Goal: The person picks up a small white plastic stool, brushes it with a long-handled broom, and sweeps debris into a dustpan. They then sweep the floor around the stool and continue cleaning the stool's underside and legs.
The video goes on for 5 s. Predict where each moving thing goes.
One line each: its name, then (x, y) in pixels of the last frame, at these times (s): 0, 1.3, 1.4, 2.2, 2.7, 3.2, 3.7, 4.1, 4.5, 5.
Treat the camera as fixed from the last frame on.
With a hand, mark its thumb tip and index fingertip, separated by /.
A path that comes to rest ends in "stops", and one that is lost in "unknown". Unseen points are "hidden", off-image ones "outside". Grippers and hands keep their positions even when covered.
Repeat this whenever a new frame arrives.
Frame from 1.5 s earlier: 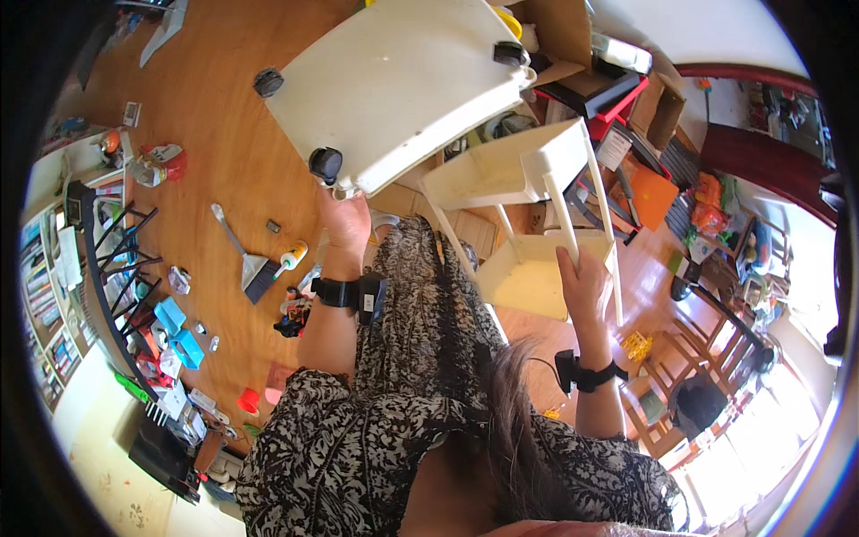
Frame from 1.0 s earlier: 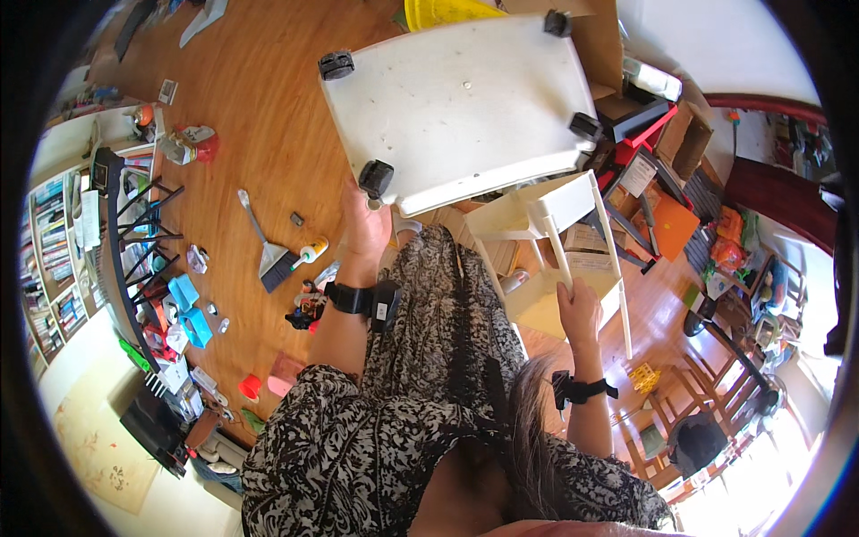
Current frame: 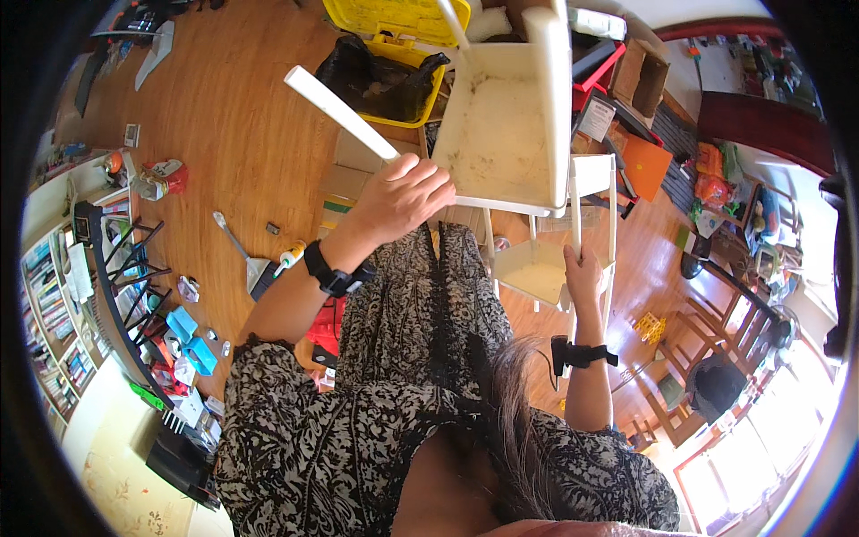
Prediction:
cream plastic cart tier with black wheels: (499, 128) (717, 337) (719, 338) (721, 284) (712, 198) (690, 190) (686, 200) stops
cream plastic cart middle tier with legs: (540, 274) (730, 453) (730, 454) (747, 433) (757, 369) (752, 336) (758, 351) (764, 357) (766, 410) (750, 449)
cream plastic cart top tier with legs: (588, 175) (758, 429) (757, 431) (769, 412) (777, 347) (769, 324) (776, 341) (778, 356) (768, 420) (757, 445)
left hand: (448, 196)/(436, 194) (741, 457)/(743, 455) (743, 456)/(745, 455) (760, 418)/(762, 417) (773, 303)/(773, 302) (752, 257)/(752, 256) (759, 327)/(751, 317) (768, 351)/(773, 342) (763, 422)/(770, 413) (751, 457)/(759, 450)
right hand: (566, 248)/(574, 262) (743, 444)/(741, 442) (743, 445)/(742, 443) (750, 436)/(743, 438) (764, 373)/(758, 379) (758, 345)/(752, 351) (767, 366)/(762, 370) (759, 377)/(754, 382) (771, 403)/(768, 402) (762, 430)/(760, 430)

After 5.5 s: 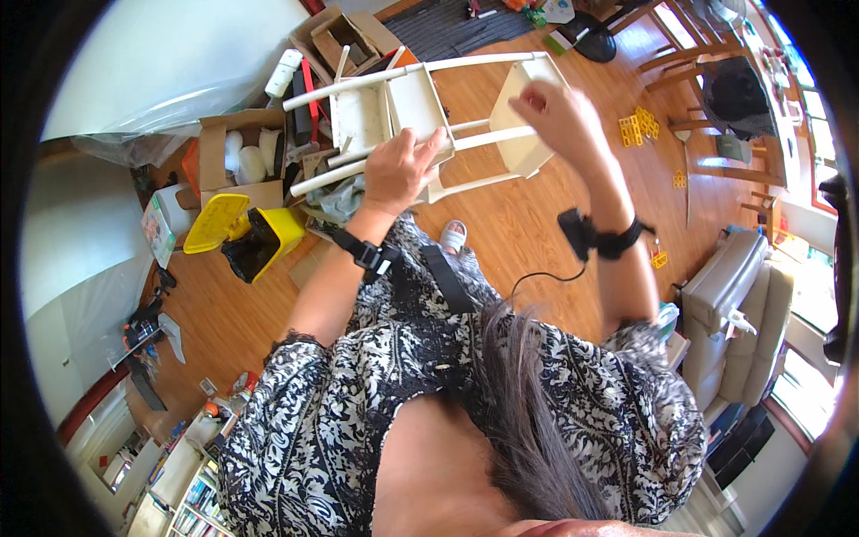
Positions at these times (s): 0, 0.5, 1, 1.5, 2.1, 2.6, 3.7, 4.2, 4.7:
cream plastic cart middle tier with legs: (416, 124) (377, 251) (373, 286) (316, 256) (286, 268) (218, 293) (119, 261) (206, 276) (223, 209)
cream plastic cart top tier with legs: (528, 118) (490, 353) (574, 407) (408, 286) (359, 300) (287, 391) outside (313, 512) (397, 476)
left hand: (429, 163)/(445, 127) (370, 274)/(357, 221) (373, 392)/(373, 342) (301, 197)/(299, 149) (219, 180)/(219, 157) (109, 246)/(119, 229) unknown
right hand: (509, 95)/(521, 95) (406, 258)/(430, 243) (504, 386)/(516, 392) (314, 400)/(327, 390) (256, 155)/(277, 132) (113, 256)/(141, 211) unknown

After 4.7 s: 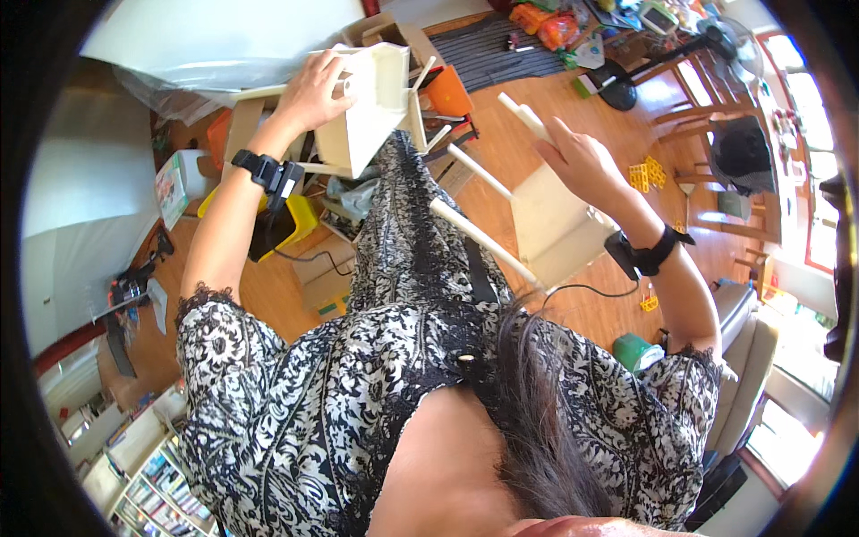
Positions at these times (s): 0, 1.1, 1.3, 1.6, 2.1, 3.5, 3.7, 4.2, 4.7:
cream plastic cart middle tier with legs: (362, 107) (341, 15) (344, 20) (373, 21) (258, 379) stops
cream plastic cart top tier with legs: (564, 226) (367, 9) (363, 21) outside (323, 71) (290, 355) stops
left hand: (352, 95)/(342, 66) (341, 14)/(330, 6) (347, 28)/(337, 19) (372, 45)/(372, 29) (334, 130)/(332, 130) (413, 489)/(413, 488) (437, 520)/(437, 520) outside (342, 527)/(339, 521)
right hand: (539, 145)/(554, 143) (397, 6)/(404, 12) (389, 14)/(396, 19) outside/(409, 3) (350, 71)/(353, 75) (429, 454)/(424, 447) (467, 482)/(462, 477) (411, 519)/(405, 516) (404, 509)/(403, 505)

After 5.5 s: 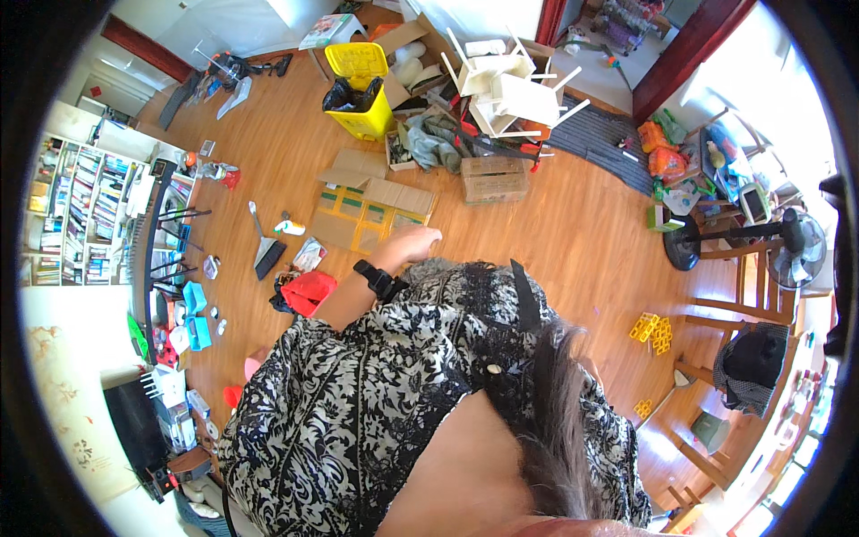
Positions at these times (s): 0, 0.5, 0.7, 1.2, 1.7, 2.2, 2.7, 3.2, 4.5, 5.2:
beige broom with long metal handle: (664, 400) (664, 400) (664, 400) (664, 400) (664, 400) (664, 400) (664, 400) (664, 400) (664, 400) (676, 384)
left hand: (426, 245)/(435, 243) (458, 235)/(462, 234) (460, 241)/(464, 239) (440, 194)/(450, 198) (434, 175)/(443, 173) (397, 216)/(397, 226) (453, 195)/(461, 194) (588, 289)/(589, 289) (677, 378)/(668, 369) (667, 380)/(656, 374)
right hand: (572, 366)/(569, 361) (585, 349)/(581, 347) (592, 335)/(588, 334) (538, 328)/(534, 328) (520, 342)/(519, 343) (524, 321)/(521, 321) (512, 378)/(512, 369) (498, 434)/(497, 431) (635, 425)/(635, 424) (642, 407)/(638, 410)

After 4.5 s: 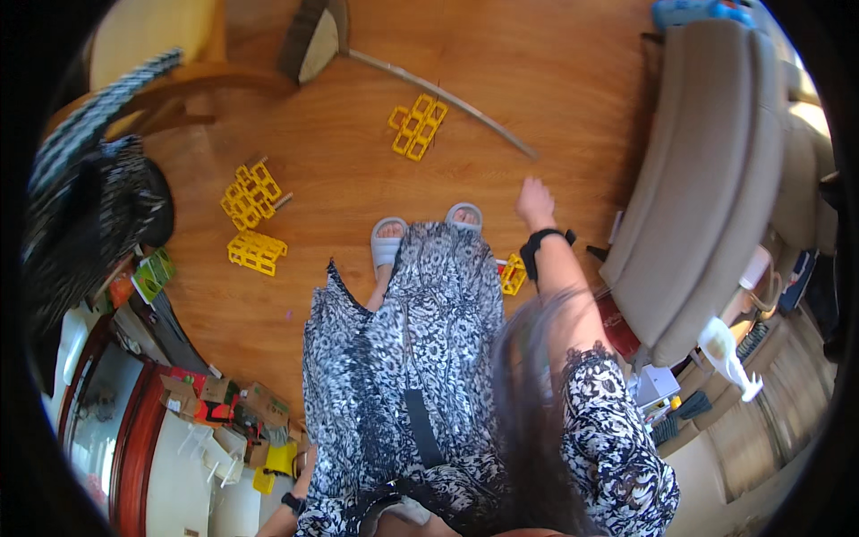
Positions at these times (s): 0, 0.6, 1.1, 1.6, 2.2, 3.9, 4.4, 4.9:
beige broom with long metal handle: (403, 74) (391, 107) (409, 494) (548, 326) (521, 353) (283, 446) (247, 450) (228, 453)
left hand: (327, 435)/(326, 419) (343, 419)/(346, 413) (374, 451)/(368, 435) (505, 415)/(504, 407) (507, 418)/(507, 419) unknown
right hand: (524, 196)/(526, 183) (472, 202)/(484, 204) (524, 410)/(537, 416) (598, 334)/(602, 328) (562, 370)/(571, 369) (309, 484)/(309, 484) (263, 479)/(263, 480) (238, 479)/(241, 482)

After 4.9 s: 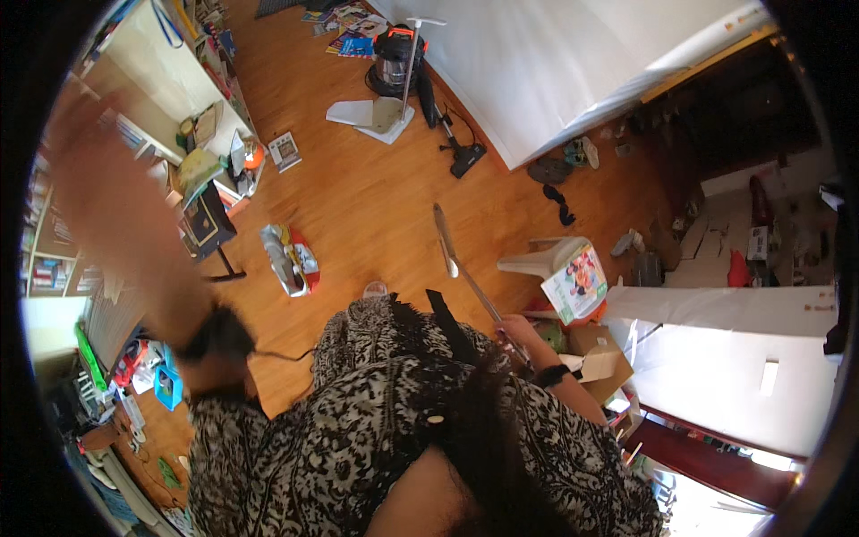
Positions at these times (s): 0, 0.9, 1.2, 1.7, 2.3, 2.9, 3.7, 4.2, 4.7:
beige broom with long metal handle: (472, 286) (464, 229) (429, 238) (393, 269) (418, 270) (533, 306) (620, 305) (646, 294) (662, 287)
gray long-handled dustpan: (383, 118) (383, 118) (368, 100) (397, 120) (422, 162) (574, 195) (648, 223) (662, 252) (662, 251)
right hand: (496, 322)/(501, 332) (459, 285)/(455, 296) (404, 285)/(399, 294) (373, 301)/(365, 309) (389, 295)/(382, 300) (511, 326)/(505, 327) (609, 318)/(607, 320) (639, 294)/(637, 294) (657, 281)/(651, 283)

